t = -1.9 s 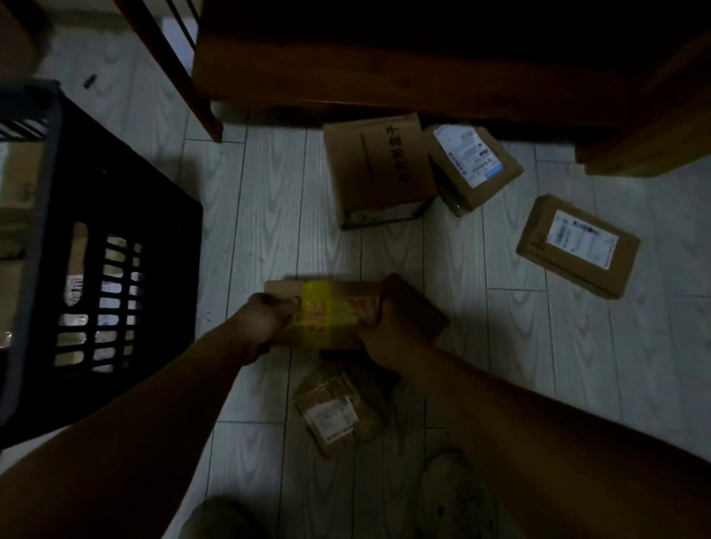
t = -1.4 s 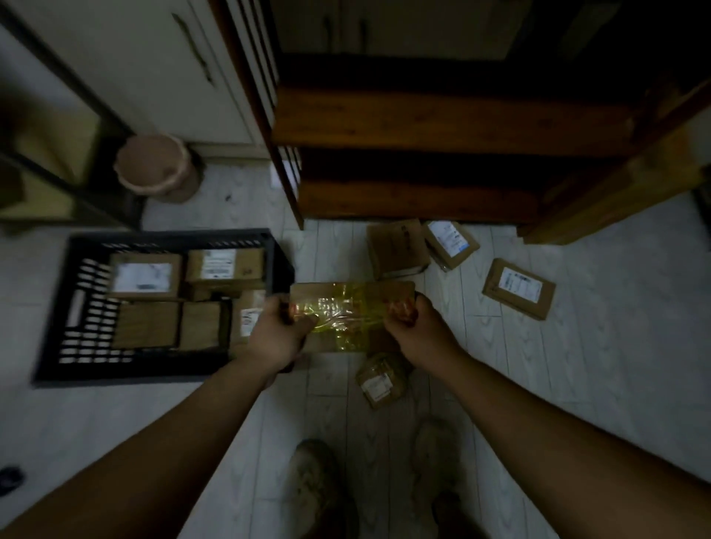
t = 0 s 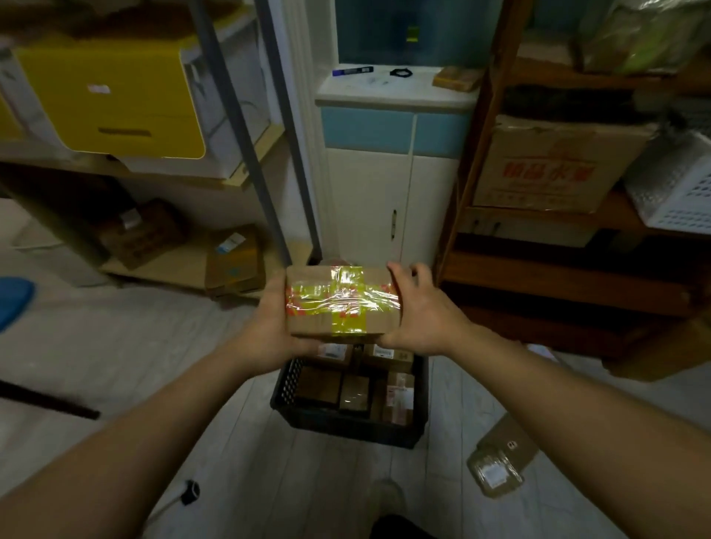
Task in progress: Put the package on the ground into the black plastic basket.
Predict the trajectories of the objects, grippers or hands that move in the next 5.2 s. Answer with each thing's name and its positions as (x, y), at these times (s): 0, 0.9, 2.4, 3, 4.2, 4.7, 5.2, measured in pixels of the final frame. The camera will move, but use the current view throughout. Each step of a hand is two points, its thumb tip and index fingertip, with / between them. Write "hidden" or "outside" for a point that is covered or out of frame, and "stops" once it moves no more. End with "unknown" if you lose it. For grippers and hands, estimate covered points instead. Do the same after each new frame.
cardboard box with yellow tape: (343, 300) (378, 354) (402, 385) (399, 391) stops
left hand: (327, 346)/(301, 269) (340, 341)/(350, 311) (374, 385)/(389, 365) (381, 339)/(396, 306) (672, 426)/(664, 358) (629, 426)/(609, 379) (547, 451)/(526, 416)
right hand: (375, 341)/(382, 258) (365, 357)/(391, 337) (386, 392)/(409, 379) (438, 369)/(476, 350) outside outside (602, 450)/(597, 427)

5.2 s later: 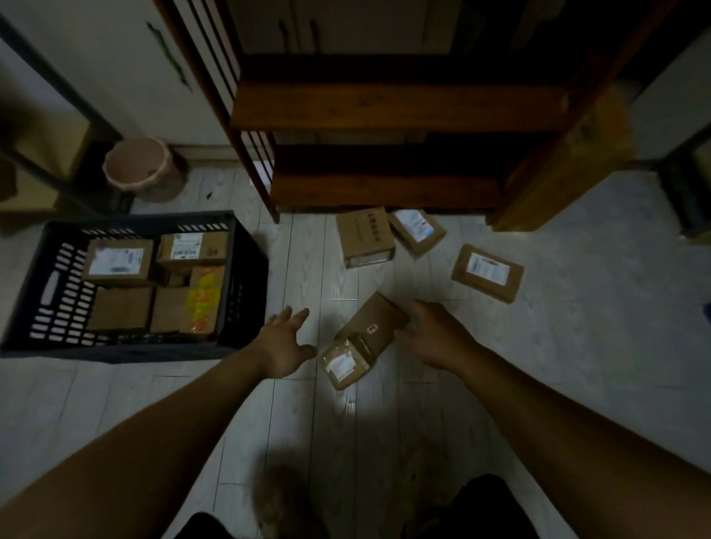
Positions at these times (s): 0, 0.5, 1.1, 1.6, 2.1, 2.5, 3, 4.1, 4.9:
small tape-wrapped parcel with white label: (345, 361) (345, 361) (347, 360) (345, 305) (316, 264) (73, 214) hidden outside (107, 283)
left hand: (318, 346)/(304, 302) (325, 355)/(308, 339) (332, 344)/(331, 354) (330, 303)/(329, 294) (299, 271)/(286, 250) (24, 231)/(7, 177) unknown
right hand: (389, 329)/(400, 298) (349, 349)/(368, 323) (347, 347)/(351, 338) (352, 299)/(358, 290) (330, 258)/(333, 243) (56, 203)/(133, 122) unknown

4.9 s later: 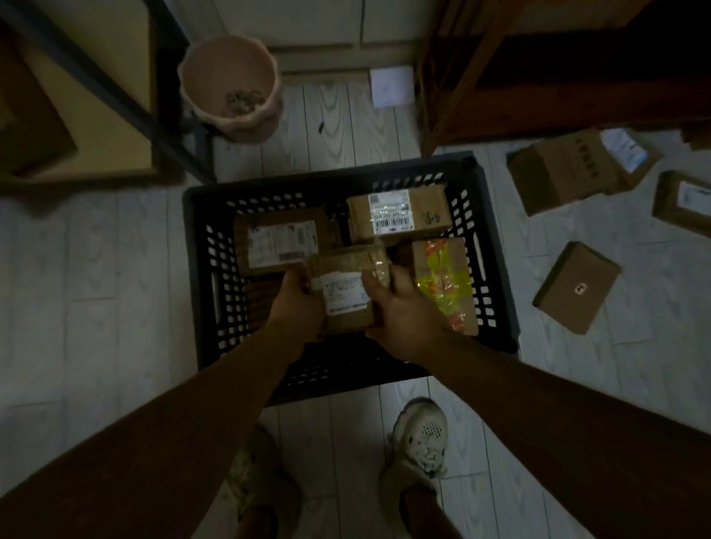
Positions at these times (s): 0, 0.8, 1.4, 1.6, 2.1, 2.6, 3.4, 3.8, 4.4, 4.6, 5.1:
small tape-wrapped parcel with white label: (347, 289) (374, 277) stops
flat brown box with small red-edged sticker: (577, 288) (577, 288) (577, 288) (577, 288) (577, 288) (577, 288) (577, 288) (577, 288) (580, 289) (570, 290) outside
left hand: (320, 290)/(313, 269) (371, 297)/(350, 265) (444, 393)/(338, 293) unknown
right hand: (363, 329)/(363, 264) (394, 310)/(391, 265) (565, 361)/(563, 227) unknown

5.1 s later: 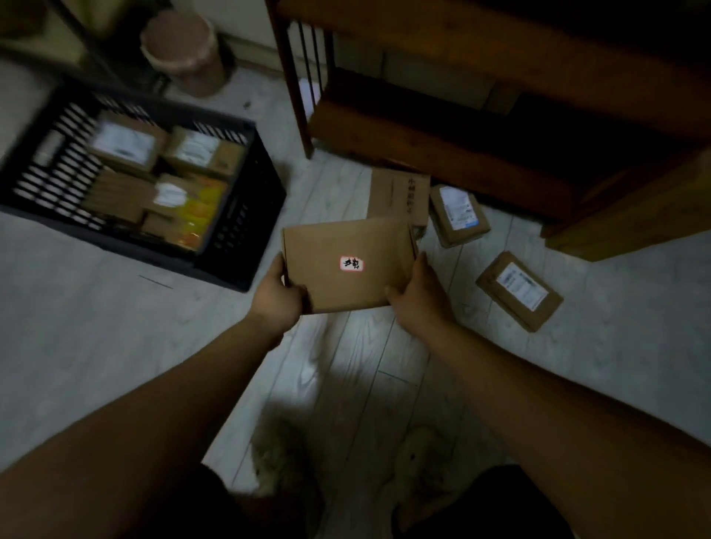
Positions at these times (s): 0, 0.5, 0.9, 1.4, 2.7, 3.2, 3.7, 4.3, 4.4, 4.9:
flat brown box with small red-edged sticker: (349, 264) outside hidden hidden (83, 174) (93, 186) (104, 184) (115, 194) (116, 193) (104, 191)

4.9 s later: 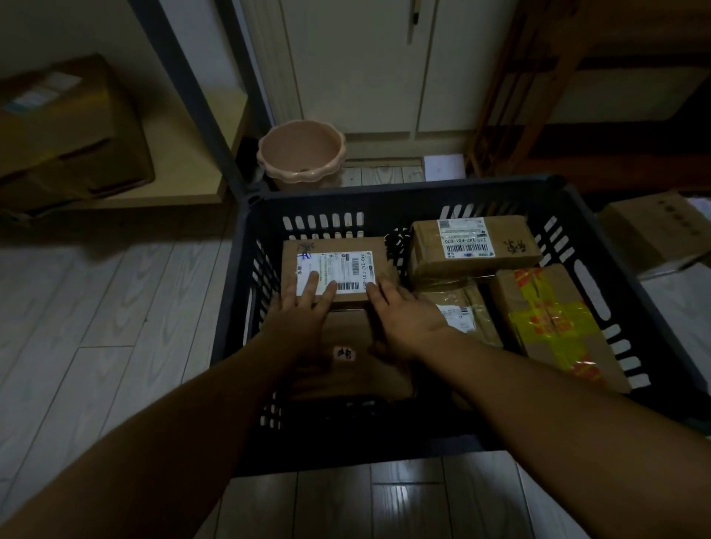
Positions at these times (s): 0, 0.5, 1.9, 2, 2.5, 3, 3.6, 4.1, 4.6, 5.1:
left hand: (338, 357)/(331, 277) (304, 313)/(288, 222) unknown
right hand: (369, 345)/(367, 277) (468, 305)/(467, 240) unknown

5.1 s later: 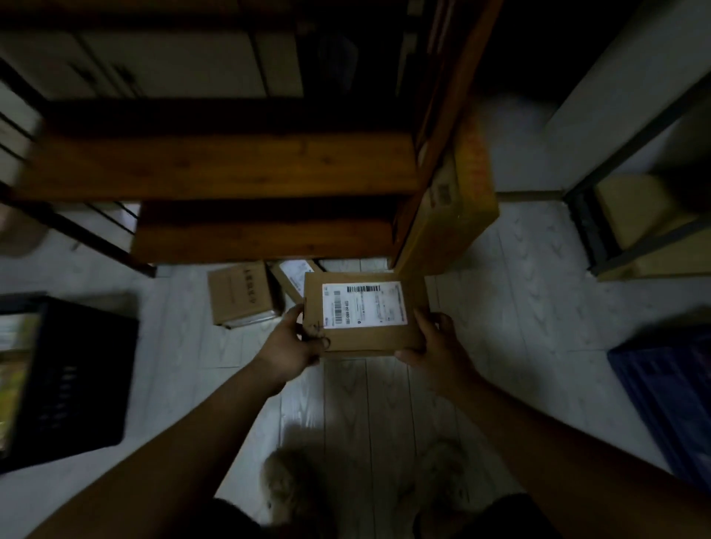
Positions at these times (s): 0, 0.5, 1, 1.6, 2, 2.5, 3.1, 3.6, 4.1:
flat cardboard box with white barcode label: (364, 311) hidden hidden hidden hidden hidden outside outside outside

